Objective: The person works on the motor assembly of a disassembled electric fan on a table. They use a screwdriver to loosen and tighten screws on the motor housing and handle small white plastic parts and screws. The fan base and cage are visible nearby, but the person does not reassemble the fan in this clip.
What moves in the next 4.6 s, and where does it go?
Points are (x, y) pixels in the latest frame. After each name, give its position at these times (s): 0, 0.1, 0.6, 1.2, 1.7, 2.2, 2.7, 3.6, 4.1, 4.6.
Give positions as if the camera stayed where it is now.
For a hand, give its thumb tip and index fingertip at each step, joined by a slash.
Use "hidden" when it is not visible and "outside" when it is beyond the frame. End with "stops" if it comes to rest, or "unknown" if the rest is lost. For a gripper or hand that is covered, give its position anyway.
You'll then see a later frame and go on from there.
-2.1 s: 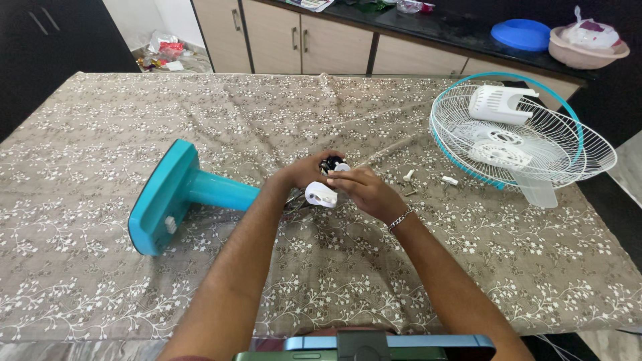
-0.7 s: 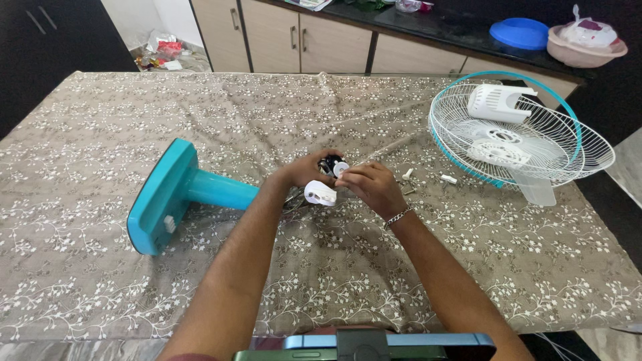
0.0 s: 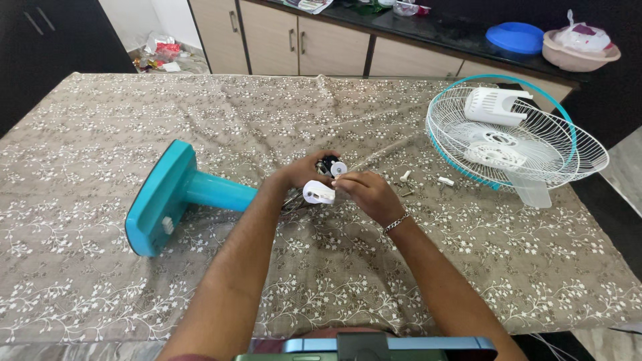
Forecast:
black and silver fan motor assembly: (328, 166) (328, 166) (330, 166) (330, 167) (329, 166) (335, 170) (338, 179) (332, 192) stops
green-handled screwdriver: hidden hidden hidden hidden hidden (384, 169) (434, 199) (434, 205) stops
left hand: (334, 184)/(342, 154) (334, 185)/(341, 155) (335, 183)/(340, 157) (334, 186)/(342, 158) (332, 184)/(341, 155) (336, 192)/(346, 160) (337, 208)/(348, 170) (308, 173)/(299, 148) (287, 204)/(288, 184) (304, 178)/(301, 167)
right hand: (341, 191)/(339, 184) (341, 190)/(342, 182) (347, 191)/(336, 182) (345, 190)/(338, 183) (342, 190)/(338, 183) (376, 171)/(377, 159) (425, 195)/(428, 186) (422, 182)/(471, 160) (336, 203)/(347, 168) (340, 219)/(353, 191)

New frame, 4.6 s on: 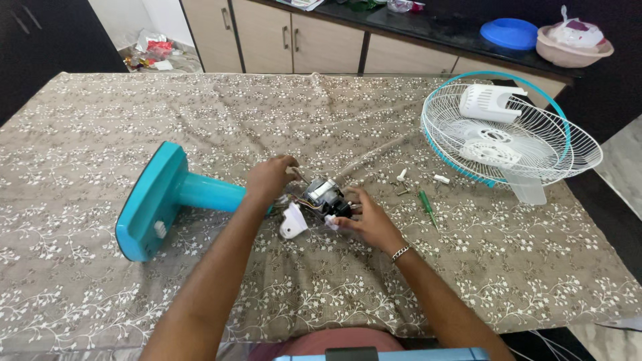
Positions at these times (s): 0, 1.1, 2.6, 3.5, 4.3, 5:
teal fan base with stand: (174, 195) (174, 195) (180, 178) stops
left hand: (297, 179)/(294, 168) (229, 185)/(216, 186) (228, 181)/(208, 181) (276, 203)/(280, 194) (278, 185)/(282, 178) (330, 241)/(336, 177)
right hand: (335, 220)/(347, 191) (306, 206)/(312, 182) (311, 201)/(323, 178) (310, 211)/(315, 184) (303, 200)/(313, 180) (348, 190)/(342, 186)

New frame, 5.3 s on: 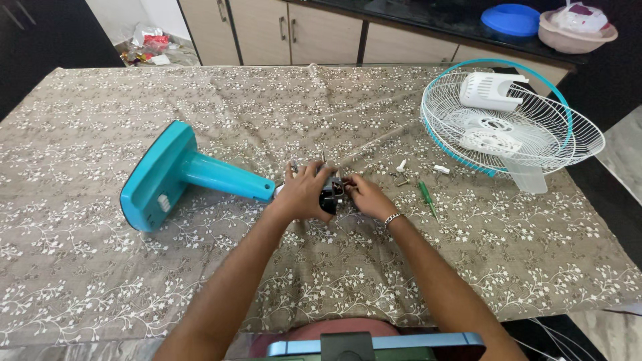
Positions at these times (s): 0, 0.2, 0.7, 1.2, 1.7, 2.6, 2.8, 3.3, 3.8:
black and silver fan motor assembly: (330, 193) (330, 184) (327, 177) (325, 169) stops
left hand: (328, 223)/(332, 168) (330, 211)/(330, 160) (335, 194)/(323, 159) (334, 196)/(321, 169) (322, 196)/(315, 169) (323, 194)/(310, 172) stops
right hand: (347, 186)/(342, 179) (348, 187)/(345, 175) (335, 198)/(340, 174) (337, 190)/(344, 180) (337, 190)/(338, 184) (338, 189)/(339, 189) (338, 189)/(339, 189) (339, 188)/(343, 189) (344, 163)/(340, 167)

